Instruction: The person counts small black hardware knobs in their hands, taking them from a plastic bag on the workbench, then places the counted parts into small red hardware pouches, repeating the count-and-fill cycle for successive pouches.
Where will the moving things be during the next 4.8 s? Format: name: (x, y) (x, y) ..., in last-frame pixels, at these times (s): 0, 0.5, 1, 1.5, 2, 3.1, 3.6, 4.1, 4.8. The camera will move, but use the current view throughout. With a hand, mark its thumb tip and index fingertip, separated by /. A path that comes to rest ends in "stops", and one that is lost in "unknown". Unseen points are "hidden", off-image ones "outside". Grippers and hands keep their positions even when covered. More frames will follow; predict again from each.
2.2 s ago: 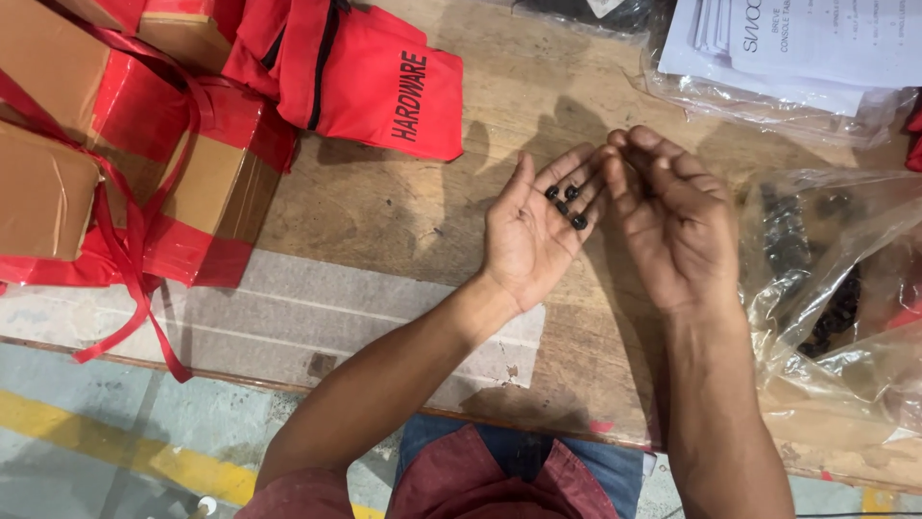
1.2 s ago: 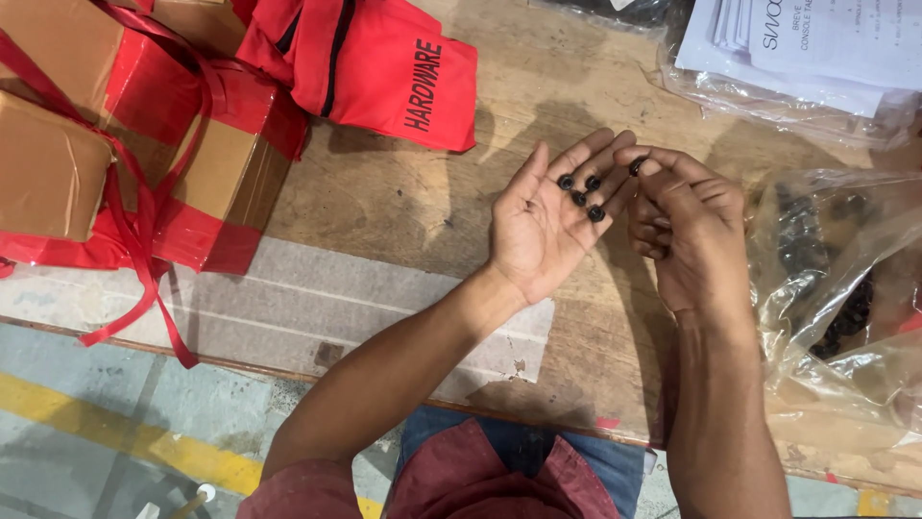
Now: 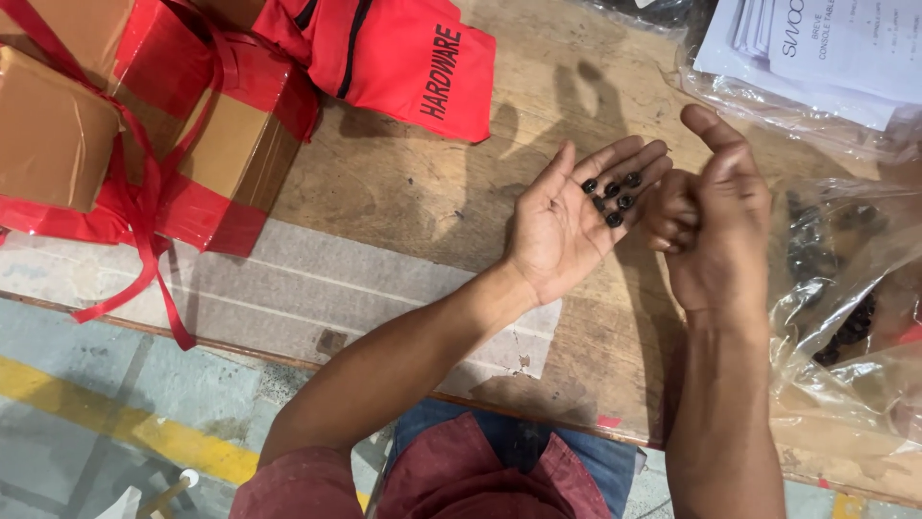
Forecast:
bunch of small black knobs: (612, 198) (614, 197) (614, 200) (603, 198) hidden (686, 218) (761, 247) hidden hidden
red hardware pouch: (408, 62) (408, 62) (408, 62) (408, 62) (408, 62) (532, 104) (597, 275) (582, 239) (630, 273)
left hand: (566, 140)/(641, 139) (563, 140)/(635, 141) (569, 144)/(637, 148) (567, 145)/(634, 138) (702, 222)/(707, 167) (499, 49)/(528, 55) (644, 267)/(670, 255) (603, 254)/(611, 248) (599, 283)/(660, 285)
right hand: (726, 147)/(681, 117) (687, 162)/(693, 109) (663, 175)/(683, 108) (733, 148)/(719, 128) (699, 217)/(641, 192) (741, 192)/(686, 169) (751, 206)/(720, 210) (640, 220)/(618, 205) (654, 278)/(619, 250)

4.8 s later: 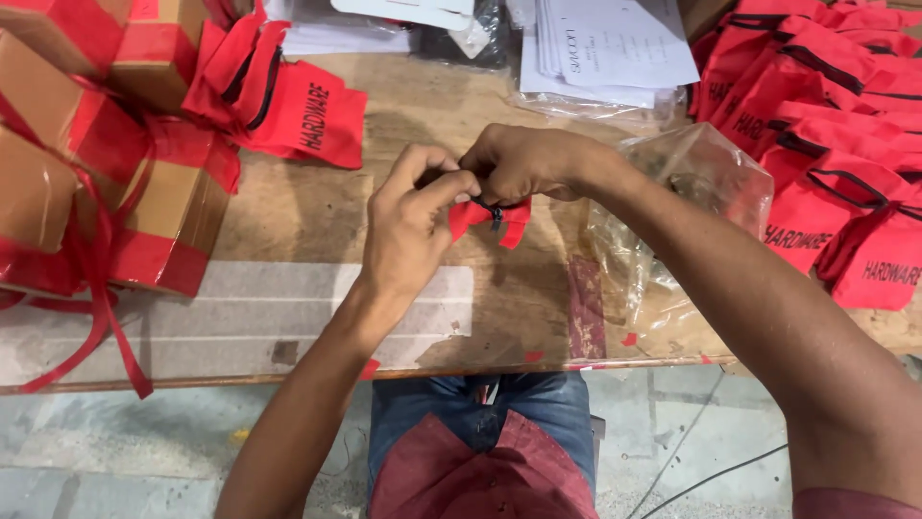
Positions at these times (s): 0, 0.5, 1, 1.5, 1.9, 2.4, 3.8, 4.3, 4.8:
red hardware pouch: (483, 213) (501, 198) (581, 217) (854, 332) outside (863, 267) hidden hidden hidden
left hand: (447, 206)/(472, 182) (451, 220)/(485, 181) (581, 245)/(582, 175) (773, 312)/(784, 300) (823, 328)/(831, 306) (646, 260)/(653, 243) (592, 274)/(600, 224) stops
right hand: (492, 205)/(469, 200) (521, 188)/(510, 132) (610, 251)/(614, 224) (871, 302)/outside outside (904, 277)/outside (643, 250)/(637, 232) (661, 235)/(650, 209) (662, 255)/(649, 235)

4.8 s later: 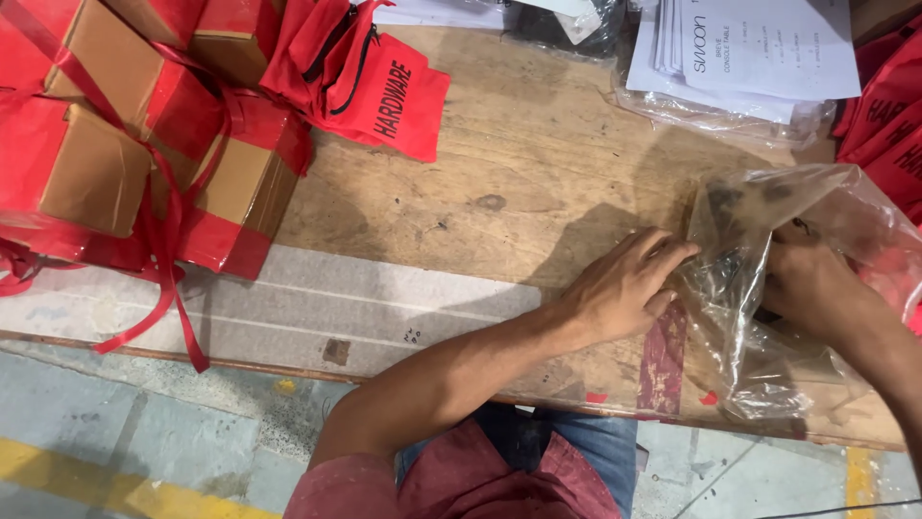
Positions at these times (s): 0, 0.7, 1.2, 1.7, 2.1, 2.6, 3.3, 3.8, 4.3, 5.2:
bunch of small black knobs: hidden hidden hidden (613, 145) (582, 167) (590, 183) (588, 180) (592, 177) stops
left hand: (669, 297)/(692, 246) (667, 296)/(689, 245) (673, 256)/(679, 224) (551, 146)/(597, 140) (546, 147)/(588, 138) (580, 176)/(601, 136) (557, 156)/(594, 133) (556, 151)/(593, 131) (556, 151)/(595, 134) (560, 149)/(601, 135)
right hand: (751, 291)/(741, 265) (782, 261)/(773, 257) (881, 204)/(864, 222) (634, 106)/(626, 100) (644, 105)/(632, 107) (671, 127)/(651, 125) (658, 132)/(630, 132) (691, 127)/(652, 126) (692, 130)/(654, 103) (699, 123)/(661, 136)

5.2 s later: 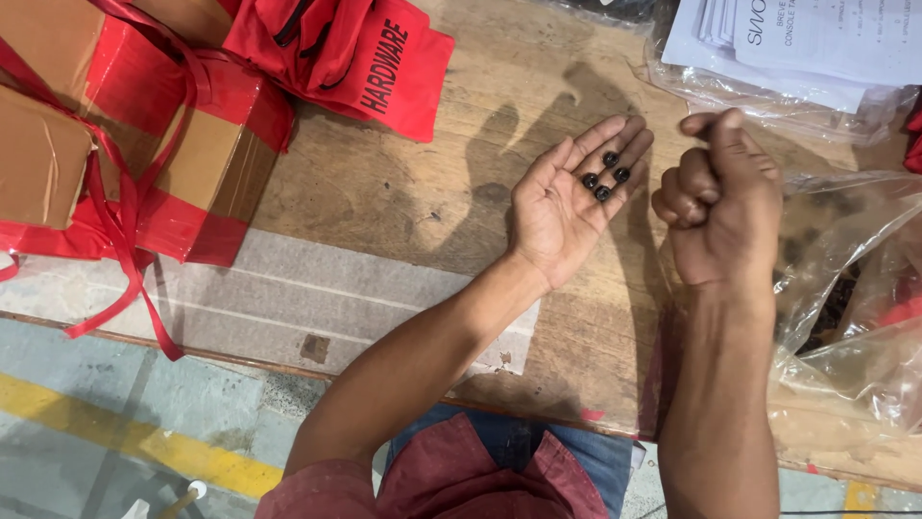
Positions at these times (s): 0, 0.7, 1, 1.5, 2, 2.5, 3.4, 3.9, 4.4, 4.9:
bunch of small black knobs: (605, 176) (606, 179) (605, 182) (604, 184) (605, 185) (601, 182) (616, 201) (624, 201) (626, 211) (628, 208)
red hardware pouch: (372, 62) (372, 62) (372, 62) (372, 62) (372, 62) (372, 62) (372, 62) (382, 40) (397, 27) (411, 19)
left hand: (565, 134)/(619, 118) (566, 136)/(619, 125) (567, 140)/(620, 140) (570, 141)/(623, 133) (570, 142)/(620, 135) (568, 139)/(623, 132) (604, 131)/(611, 87) (336, 16)/outside (356, 10)/outside (357, 16)/outside
right hand: (741, 117)/(690, 130) (691, 141)/(677, 106) (653, 154)/(645, 105) (701, 126)/(694, 96) (644, 150)/(654, 88) (650, 140)/(682, 65) (654, 163)/(613, 146) (665, 168)/(614, 155) (666, 179)/(618, 160) (672, 176)/(621, 156)

